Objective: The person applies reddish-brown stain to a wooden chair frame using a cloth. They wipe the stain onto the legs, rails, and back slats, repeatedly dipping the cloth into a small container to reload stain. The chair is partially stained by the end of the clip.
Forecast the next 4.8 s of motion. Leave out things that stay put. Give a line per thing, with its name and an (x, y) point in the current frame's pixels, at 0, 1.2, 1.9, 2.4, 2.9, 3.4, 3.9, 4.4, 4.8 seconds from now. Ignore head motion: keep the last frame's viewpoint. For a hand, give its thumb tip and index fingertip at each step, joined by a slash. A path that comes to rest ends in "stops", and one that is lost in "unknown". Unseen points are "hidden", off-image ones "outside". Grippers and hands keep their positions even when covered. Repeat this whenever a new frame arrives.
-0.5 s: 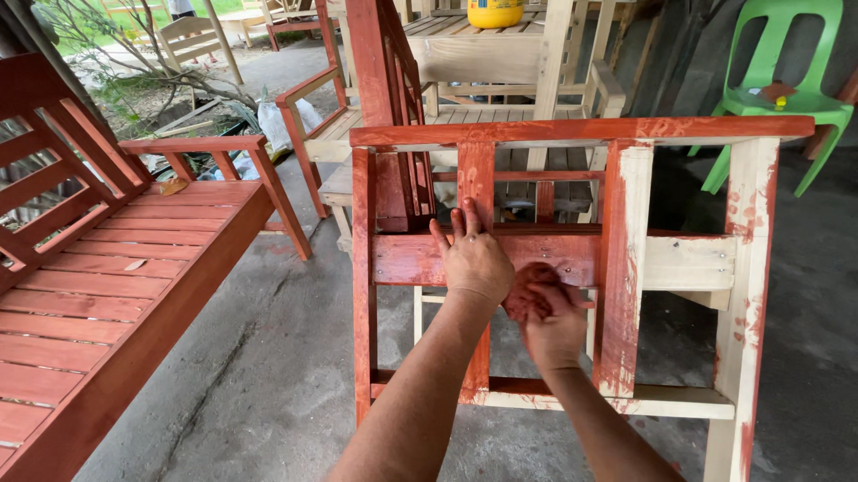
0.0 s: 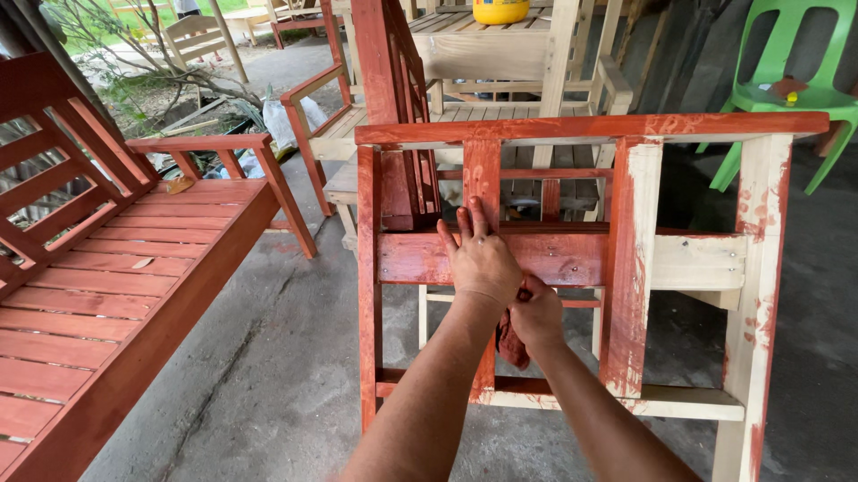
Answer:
red-brown stained cloth: (513, 328) (567, 298) (569, 271) (577, 277) (536, 278) (541, 264) (566, 257) (524, 266) (568, 257)
left hand: (505, 260)/(483, 231) (500, 256)/(480, 214) (506, 256)/(482, 227) (506, 258)/(479, 210) (521, 261)/(486, 227) (502, 248)/(484, 205) (504, 252)/(486, 219) (508, 248)/(486, 213) (501, 251)/(478, 202)
right hand: (505, 298)/(502, 288) (576, 283)/(581, 281) (562, 296)/(570, 269) (568, 289)/(586, 267) (530, 285)/(534, 279) (537, 279)/(546, 253) (558, 279)/(565, 244) (505, 278)/(506, 253) (572, 282)/(566, 247)

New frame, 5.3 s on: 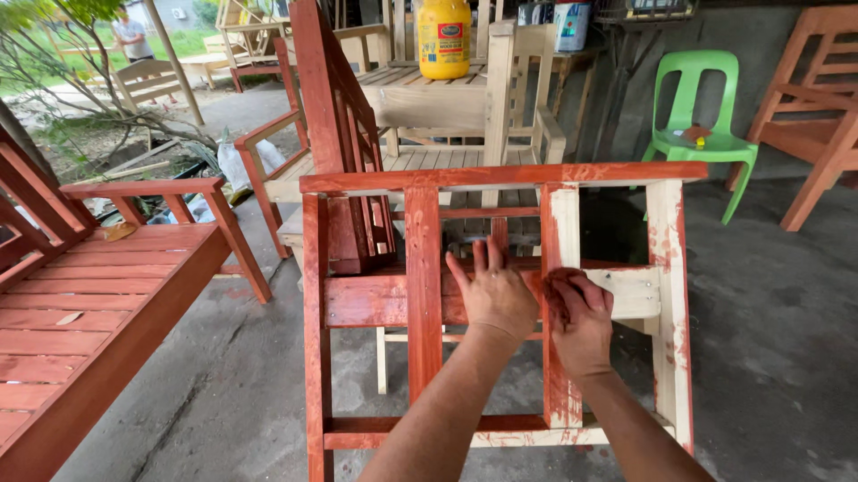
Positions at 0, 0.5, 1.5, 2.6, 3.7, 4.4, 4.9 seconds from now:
red-brown stained cloth: (560, 291) (550, 194) (575, 417) (558, 194) (572, 329) (579, 422) (605, 423)
left hand: (520, 279)/(500, 257) (520, 294)/(506, 285) (539, 310)/(529, 283) (538, 325)/(518, 279) (543, 322)/(527, 305) (543, 320)/(522, 304) (541, 322)/(526, 310)
right hand: (561, 306)/(556, 280) (556, 202)/(546, 181) (576, 443)/(559, 416) (566, 205)/(556, 186) (573, 344)/(557, 329) (589, 461)/(561, 428) (607, 442)/(591, 433)

